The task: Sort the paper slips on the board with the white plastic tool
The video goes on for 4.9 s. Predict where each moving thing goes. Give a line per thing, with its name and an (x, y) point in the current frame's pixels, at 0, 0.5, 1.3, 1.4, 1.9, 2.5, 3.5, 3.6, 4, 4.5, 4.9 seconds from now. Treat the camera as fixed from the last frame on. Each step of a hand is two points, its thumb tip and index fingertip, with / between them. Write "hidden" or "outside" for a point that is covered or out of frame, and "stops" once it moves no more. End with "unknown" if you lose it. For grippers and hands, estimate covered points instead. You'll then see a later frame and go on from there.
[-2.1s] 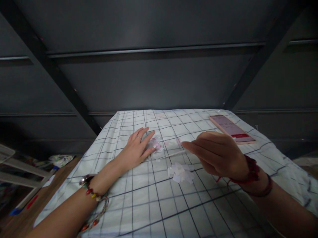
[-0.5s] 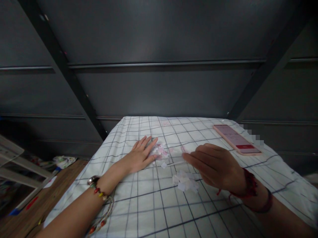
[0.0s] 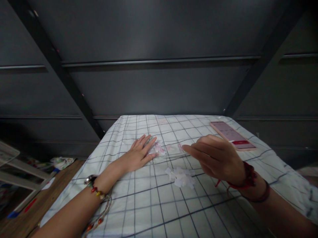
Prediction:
white plastic tool: (185, 152) (186, 149) (187, 146) (188, 145) (187, 147) (189, 148) (188, 150) (190, 152) (190, 149) (178, 155) (172, 158)
pile of pink and white paper slips: (159, 149) (157, 148) (159, 149) (159, 148) (159, 149) (158, 149) (157, 148) (157, 148) (154, 149) stops
left hand: (155, 155)/(156, 139) (159, 162)/(165, 151) (160, 163)/(163, 155) (160, 163)/(163, 155) (159, 161)/(163, 153) (159, 160)/(162, 151) (161, 161)/(164, 149) (160, 160)/(163, 147) (155, 158)/(155, 140) (151, 168)/(152, 140) (149, 170)/(152, 141)
right hand: (199, 150)/(185, 151) (197, 147)/(185, 149) (198, 144)/(187, 145) (199, 143)/(188, 144) (197, 144)/(186, 144) (200, 146)/(188, 147) (200, 148)/(190, 149) (200, 148)/(190, 149) (201, 148)/(188, 148) (187, 154)/(177, 153) (182, 161)/(172, 159)

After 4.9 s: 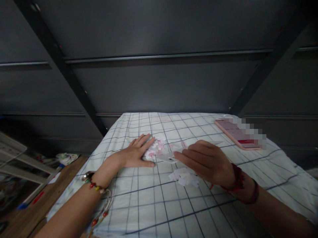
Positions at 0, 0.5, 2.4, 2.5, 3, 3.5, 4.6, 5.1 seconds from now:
white plastic tool: (176, 156) (179, 155) (210, 152) (208, 152) (205, 150) (208, 148) (178, 153) (176, 154)
left hand: (152, 167)/(155, 139) (153, 168)/(155, 139) (154, 168)/(154, 139) (154, 168)/(155, 139) (154, 169)/(154, 139) (154, 168)/(154, 139) (153, 170)/(150, 138) (152, 170)/(148, 139)
right hand: (187, 160)/(176, 157) (190, 155)/(179, 153) (222, 140)/(211, 144) (219, 141)/(207, 145) (218, 138)/(206, 141) (218, 138)/(209, 140) (188, 154)/(178, 152) (185, 155)/(175, 153)

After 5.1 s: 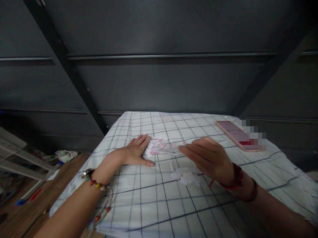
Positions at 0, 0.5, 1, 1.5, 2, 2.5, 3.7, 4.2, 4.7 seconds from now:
white plastic tool: (181, 152) (183, 150) (182, 150) (186, 147) (178, 153) (180, 154) (187, 157) (188, 148) (192, 143)
right hand: (189, 154)/(180, 152) (192, 151)/(182, 151) (192, 151)/(182, 151) (197, 146)/(185, 147) (174, 166)/(164, 160) (181, 164)/(171, 160) (198, 153)/(189, 156) (198, 148)/(188, 147) (202, 141)/(190, 142)

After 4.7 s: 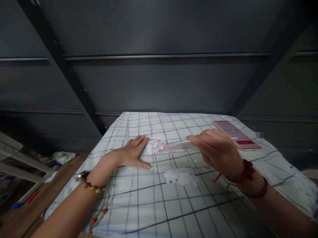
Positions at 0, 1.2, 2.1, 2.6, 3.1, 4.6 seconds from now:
white plastic tool: (189, 143) (217, 152) (212, 158) (190, 182) (221, 220) outside
pile of white paper slips: (181, 177) (181, 177) (181, 177) (181, 177) (196, 196) (208, 237)
left hand: (150, 170)/(148, 139) (149, 171)/(146, 136) (139, 195)/(133, 159) (153, 213)/(152, 172) (152, 210)/(153, 173) outside/(171, 186)
right hand: (198, 141)/(187, 142) (223, 141)/(216, 141) (225, 148)/(215, 151) (196, 177)/(186, 176) (233, 210)/(222, 215) outside

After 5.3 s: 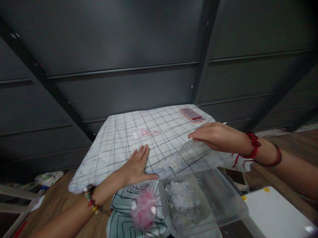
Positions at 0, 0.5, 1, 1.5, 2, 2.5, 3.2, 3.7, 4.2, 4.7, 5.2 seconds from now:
white plastic tool: (194, 150) (193, 147) (183, 141) (179, 143) (169, 140) (171, 142) (171, 150) (178, 159) (186, 152) (179, 132) (167, 126)
pile of white paper slips: (171, 164) (174, 162) (173, 161) (171, 160) (170, 161) (170, 161) (170, 162) (172, 172) (179, 191) stops
left hand: (158, 178)/(151, 148) (165, 163)/(159, 143) (163, 162)/(157, 144) (161, 162)/(155, 145) (159, 163)/(159, 151) (156, 160)/(156, 149) (155, 169)/(149, 146) (154, 173)/(148, 149) (153, 167)/(149, 147) (154, 161)/(149, 144) unknown
right hand: (197, 137)/(191, 142) (199, 135)/(192, 140) (189, 133)/(184, 138) (187, 136)/(180, 140) (174, 134)/(168, 136) (176, 135)/(172, 138) (178, 143)/(173, 148) (183, 147)/(180, 154) (194, 144)/(191, 150) (183, 128)/(182, 130) (172, 122)/(169, 122)

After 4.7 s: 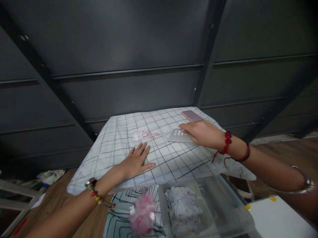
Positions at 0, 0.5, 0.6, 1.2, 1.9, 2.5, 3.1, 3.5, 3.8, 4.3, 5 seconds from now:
white plastic tool: (180, 136) (169, 129) (165, 130) (157, 130) (151, 134) (152, 133) (151, 133) (151, 132) (150, 134) (152, 133) (153, 132)
right hand: (185, 132)/(184, 134) (174, 125)/(171, 125) (170, 127)/(168, 128) (162, 126)/(160, 128) (160, 130)/(155, 131) stops

